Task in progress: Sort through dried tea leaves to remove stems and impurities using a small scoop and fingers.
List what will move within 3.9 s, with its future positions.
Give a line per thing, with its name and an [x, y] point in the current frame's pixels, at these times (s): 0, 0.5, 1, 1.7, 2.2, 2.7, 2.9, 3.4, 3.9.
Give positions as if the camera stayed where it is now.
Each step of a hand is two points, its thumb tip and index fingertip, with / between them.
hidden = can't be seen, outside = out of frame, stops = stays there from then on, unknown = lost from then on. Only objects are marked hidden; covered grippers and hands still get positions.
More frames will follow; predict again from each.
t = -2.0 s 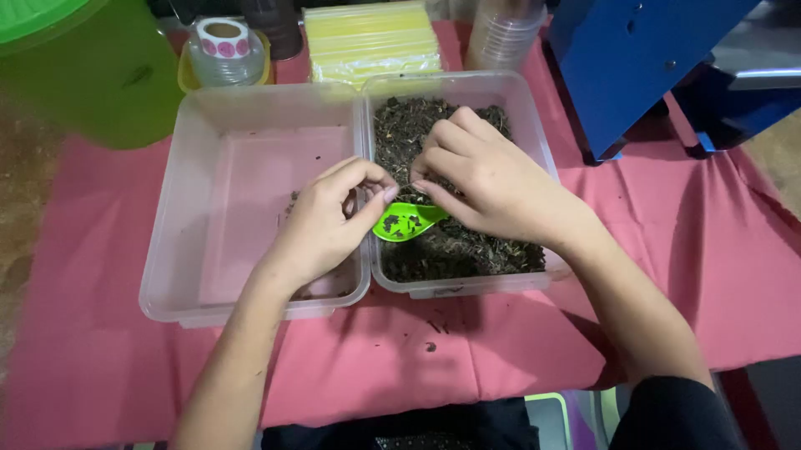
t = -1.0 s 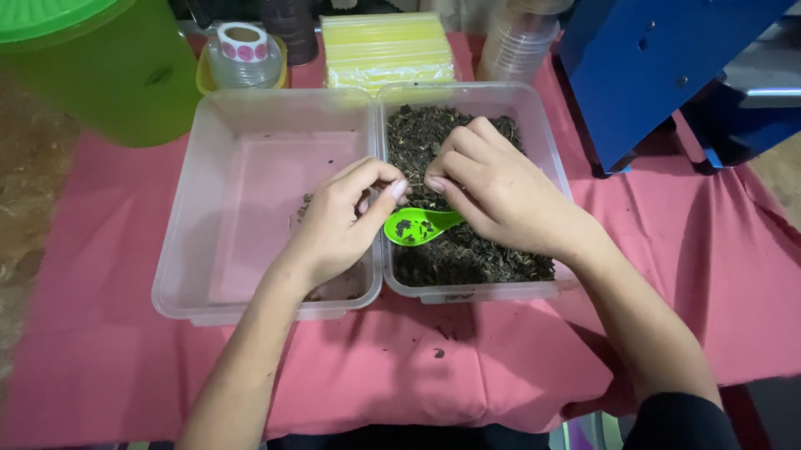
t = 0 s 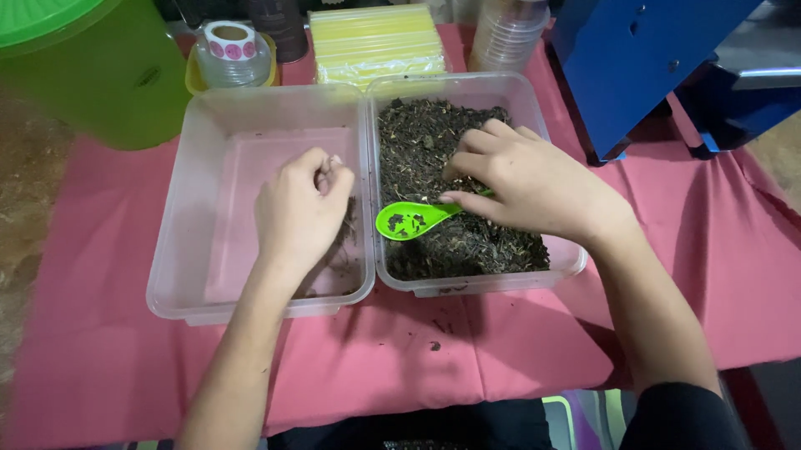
small green plastic scoop: [424, 217] [430, 214] [452, 151] [489, 225] [465, 168] [486, 118] [462, 130] [480, 164] [479, 181]
left hand: [337, 167]/[325, 194] [354, 184]/[343, 193] [380, 189]/[373, 192] [380, 189]/[371, 192] [379, 188]/[374, 193] stops
right hand: [447, 202]/[460, 178] [457, 218]/[463, 213] [483, 150]/[486, 143] [511, 213]/[511, 215] [488, 156]/[492, 160] [507, 124]/[507, 118] [486, 148]/[484, 140] [474, 174]/[470, 172] [471, 192]/[480, 194]

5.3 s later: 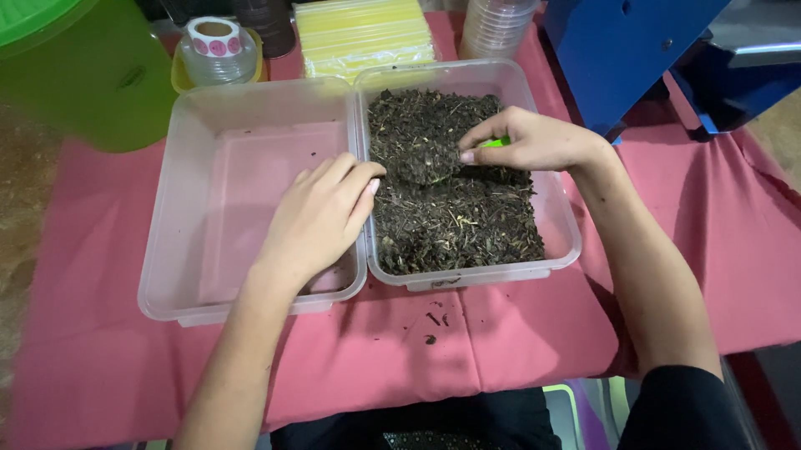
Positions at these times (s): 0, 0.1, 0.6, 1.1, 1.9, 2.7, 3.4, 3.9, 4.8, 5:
small green plastic scoop: [448, 157] [448, 154] [446, 151] [445, 154] [445, 150] [446, 145] [449, 146] [444, 124] [453, 145] [460, 178]
left hand: [371, 190]/[378, 178] [370, 188]/[379, 173] [372, 186]/[385, 162] [372, 187]/[385, 164] [373, 191]/[383, 164] [372, 191]/[382, 165] [374, 190]/[382, 164] [372, 192]/[382, 165] [353, 194]/[380, 156] [347, 198]/[381, 164]
right hand: [467, 156]/[458, 166] [468, 151]/[460, 162] [469, 149]/[459, 159] [471, 151]/[458, 157] [471, 147]/[464, 156] [469, 144]/[461, 150] [466, 146]/[454, 141] [466, 127]/[449, 111] [491, 142]/[458, 124] [486, 168]/[473, 161]

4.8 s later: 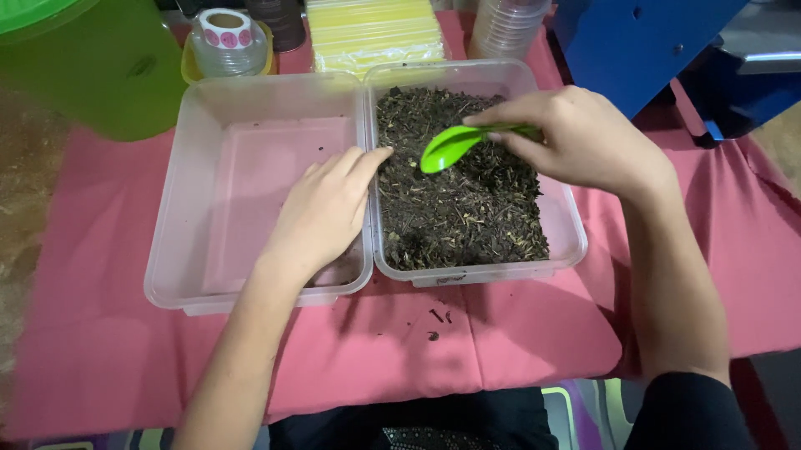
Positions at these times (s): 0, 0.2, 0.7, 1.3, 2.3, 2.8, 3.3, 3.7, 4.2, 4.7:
small green plastic scoop: [461, 141] [468, 175] [439, 242] [427, 230] [446, 170] [467, 135] [474, 160] [493, 238] [458, 181] [452, 141]
left hand: [360, 188]/[387, 151] [354, 192]/[388, 159] [373, 185]/[390, 157] [370, 186]/[387, 161] [372, 187]/[389, 167] stops
right hand: [499, 140]/[466, 121] [494, 165]/[481, 157] [495, 230]/[461, 238] [466, 220]/[457, 235] [471, 159]/[462, 162] [494, 129]/[490, 128] [517, 139]/[505, 159] [536, 226]/[543, 237] [472, 162]/[484, 171] [476, 129]/[480, 133]

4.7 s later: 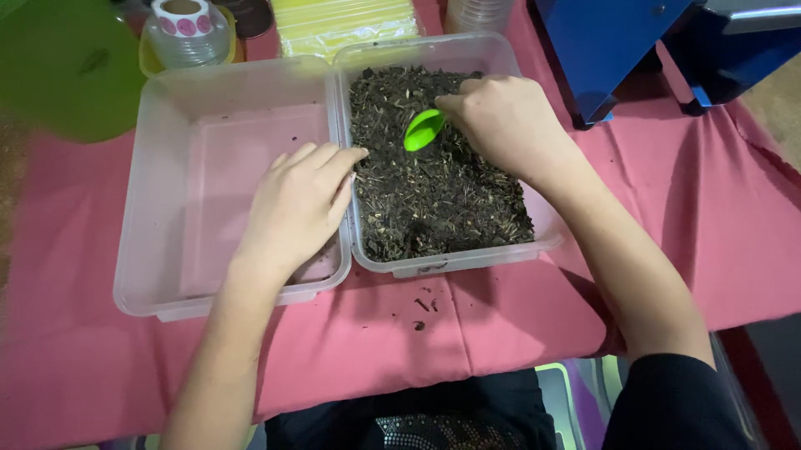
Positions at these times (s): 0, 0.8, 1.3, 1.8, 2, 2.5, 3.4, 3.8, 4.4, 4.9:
small green plastic scoop: [429, 125] [488, 130] [510, 143] [465, 184] [461, 187] [467, 187] [433, 154] [415, 147] [410, 158] [435, 154]
left hand: [351, 180]/[362, 156] [349, 182]/[360, 157] [352, 180]/[361, 157] [354, 180]/[361, 159] [353, 181]/[361, 159] [354, 180]/[363, 158] [348, 180]/[350, 166] [367, 192]/[366, 176] [360, 191]/[357, 182] [361, 192]/[358, 182]
right hand: [454, 111]/[458, 114] [538, 111]/[525, 111] [546, 117]/[546, 121] [487, 167]/[490, 163] [471, 176]/[475, 173] [478, 173]/[480, 178] [452, 139]/[451, 150] [443, 133]/[433, 142] [439, 145]/[428, 154] [439, 126]/[447, 105]

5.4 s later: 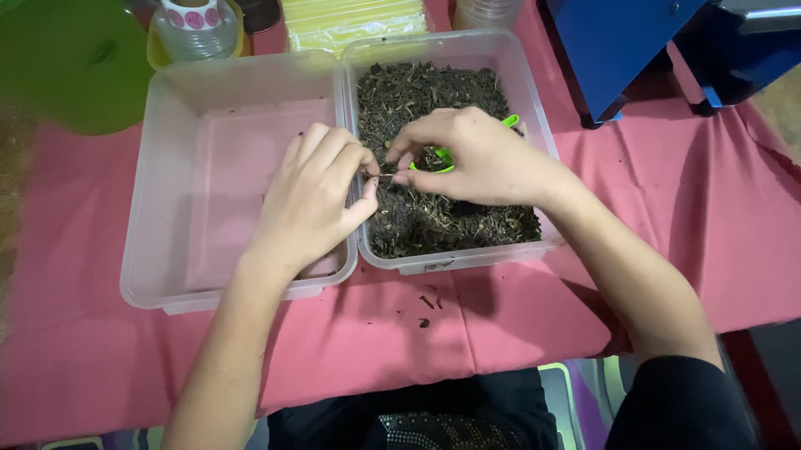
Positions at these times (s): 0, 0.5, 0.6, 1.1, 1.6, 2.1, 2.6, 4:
thin tea stem: [384, 175] [378, 166] [380, 161] [376, 154] [371, 146] [373, 152] hidden [406, 108]
left hand: [368, 187]/[365, 173] [370, 177]/[365, 166] [375, 175]/[367, 159] [369, 159]/[363, 157] [358, 153]/[355, 158] [358, 149]/[354, 164] [374, 162]/[387, 110] [384, 172]/[388, 107]
right hand: [398, 179]/[390, 165] [395, 162]/[391, 161] [395, 157]/[391, 158] [391, 131]/[415, 154] [384, 147]/[386, 146] [386, 148]/[390, 144] [409, 125]/[418, 131] [425, 111]/[420, 111]

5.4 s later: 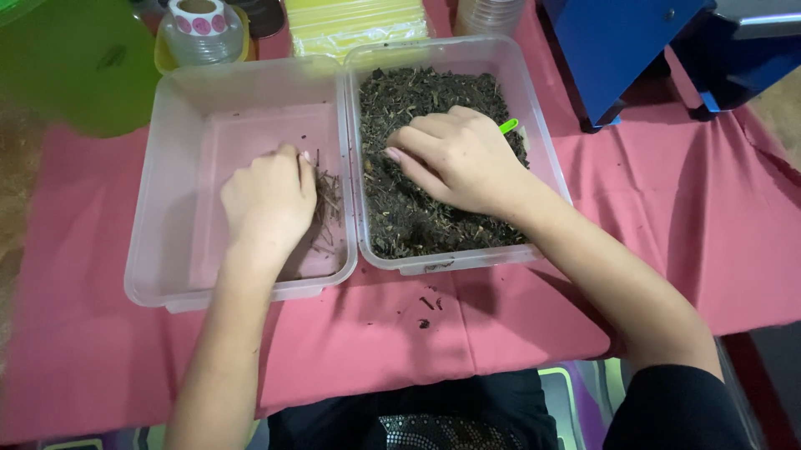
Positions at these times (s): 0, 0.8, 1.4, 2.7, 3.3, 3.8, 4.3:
small green plastic scoop: [457, 151] [452, 156] [459, 145] [441, 151] [423, 182] [420, 189] [428, 180]
left hand: [302, 162]/[293, 169] [341, 176]/[330, 183] [342, 175]/[332, 183] [342, 174]/[334, 180] [363, 171]/[353, 160] [363, 167]/[354, 155] [363, 165]/[354, 154]
right hand: [394, 155]/[397, 152] [456, 165]/[461, 149] [475, 144]/[477, 141] [459, 144]/[482, 150] [441, 176]/[442, 184] [427, 196]/[412, 176] [445, 187]/[444, 177]

